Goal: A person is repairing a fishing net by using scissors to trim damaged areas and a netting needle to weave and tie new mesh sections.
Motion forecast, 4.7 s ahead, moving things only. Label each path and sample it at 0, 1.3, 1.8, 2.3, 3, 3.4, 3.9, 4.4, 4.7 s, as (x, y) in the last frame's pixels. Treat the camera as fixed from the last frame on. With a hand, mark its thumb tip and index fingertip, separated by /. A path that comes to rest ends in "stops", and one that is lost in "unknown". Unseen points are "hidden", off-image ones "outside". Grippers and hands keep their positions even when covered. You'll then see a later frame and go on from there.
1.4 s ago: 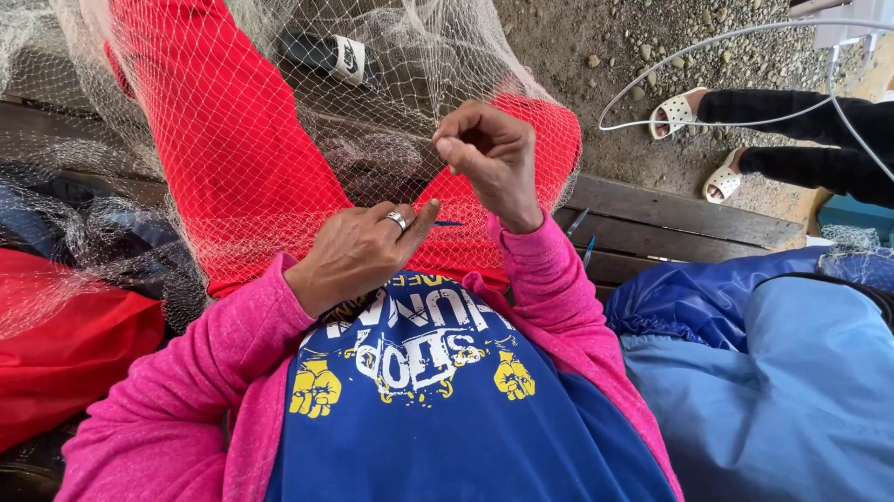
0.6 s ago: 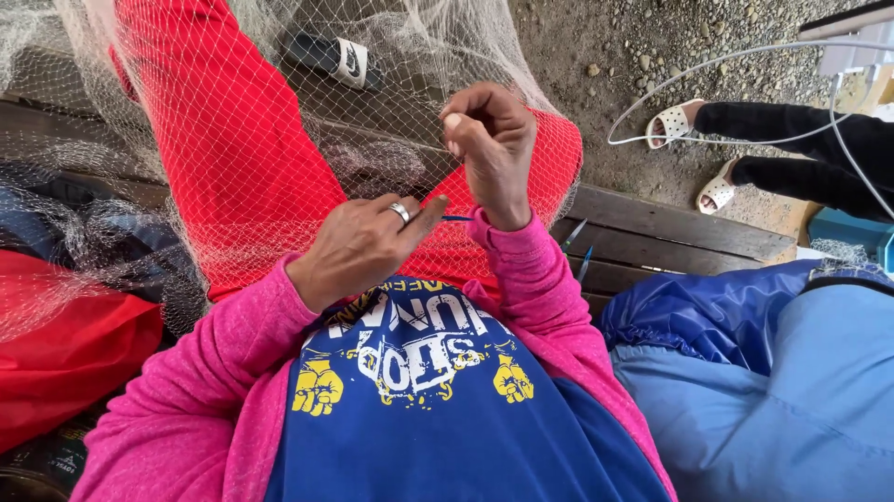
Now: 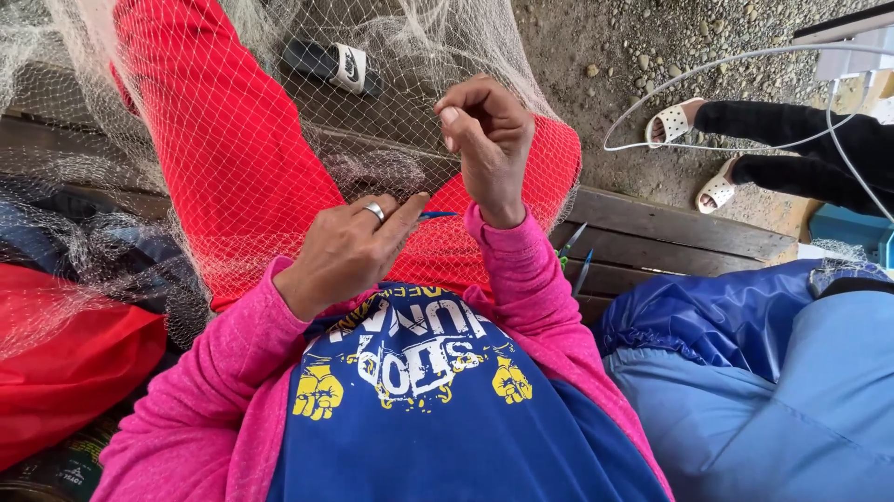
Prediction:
blue netting needle: (416, 216) (393, 133) (388, 123) (388, 124) (435, 140) (471, 203) (479, 271) (486, 322) (492, 314)
left hand: (411, 226)/(426, 194) (388, 137)/(399, 115) (381, 129)/(388, 113) (380, 129)/(390, 110) (435, 140)/(441, 145) (497, 274)/(502, 276) (489, 325)/(498, 319) (491, 328)/(507, 320) (491, 320)/(508, 314)
right hand: (449, 109)/(446, 113) (468, 113)/(439, 123) (450, 117)/(430, 121) (457, 119)/(432, 127) (443, 124)/(443, 152) (450, 117)/(434, 137) (464, 126)/(442, 125) (437, 132)/(438, 139) (433, 145)/(438, 151)

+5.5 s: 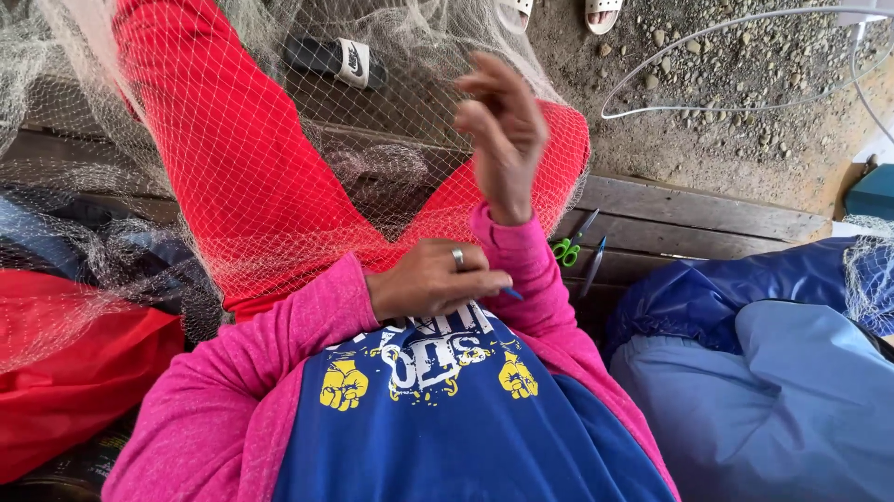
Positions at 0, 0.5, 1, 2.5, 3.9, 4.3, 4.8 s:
blue netting needle: (494, 286) (500, 267) (501, 260) (429, 232) (362, 170) (353, 160) (336, 152)
green-handled scissors: (573, 241) (573, 241) (573, 241) (476, 202) (389, 121) (384, 116) (381, 111)
white mesh fishing net: (374, 139) (374, 139) (374, 139) (374, 139) (400, 152) stops
left hand: (488, 281)/(508, 282) (497, 269)/(516, 262) (499, 265)/(518, 258) (460, 232)/(459, 187) (362, 157)/(359, 110) (358, 139)/(356, 92) (350, 122)/(358, 78)
right hand: (476, 107)/(489, 77) (584, 261)/(608, 267) (597, 274)/(604, 268) (526, 177)/(476, 142) (458, 82)/(460, 73) (456, 86)/(454, 79) (448, 86)/(448, 78)

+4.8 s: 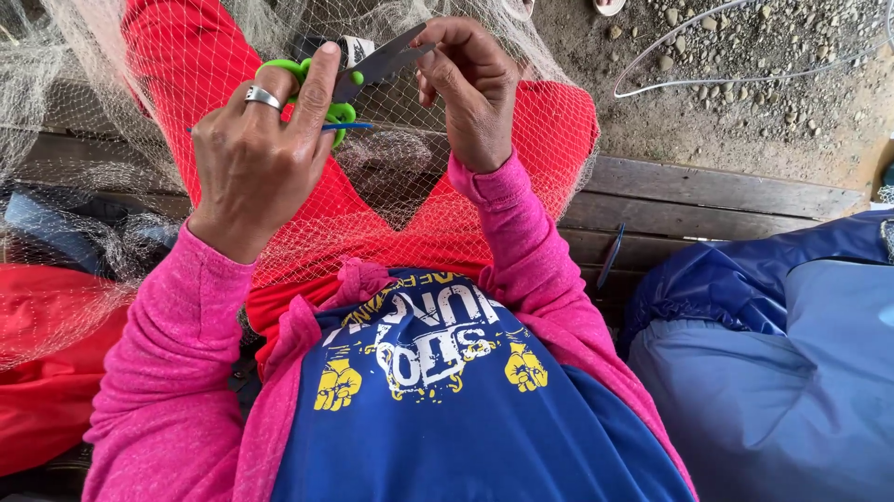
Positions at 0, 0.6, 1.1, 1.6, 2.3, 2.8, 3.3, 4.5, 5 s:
blue netting needle: (314, 127) (310, 120) (313, 127) (333, 162) (445, 223) (416, 159) (325, 105) (363, 87) (381, 56)
green-handled scissors: (355, 78) (358, 74) (353, 71) (376, 112) (592, 207) (603, 219) (592, 217) stops
white mesh fishing net: (391, 132) (392, 133) (389, 132) (385, 134) (377, 117) (377, 117) (377, 117) (385, 127) (397, 129)
left hand: (330, 97)/(329, 44) (320, 97)/(333, 39) (329, 91)/(331, 40) (362, 135)/(359, 87) (472, 224)/(483, 176) (413, 167)/(434, 118) (325, 130)/(327, 102) (362, 108)/(358, 87) (386, 77)/(374, 47)
right hand: (424, 49)/(424, 41) (420, 53)/(419, 45) (416, 56)/(415, 47) (418, 32)/(413, 19) (604, 191)/(585, 188) (598, 224)/(616, 218) (527, 136)/(545, 129) (420, 23)/(413, 22) (457, 21)/(443, 9)

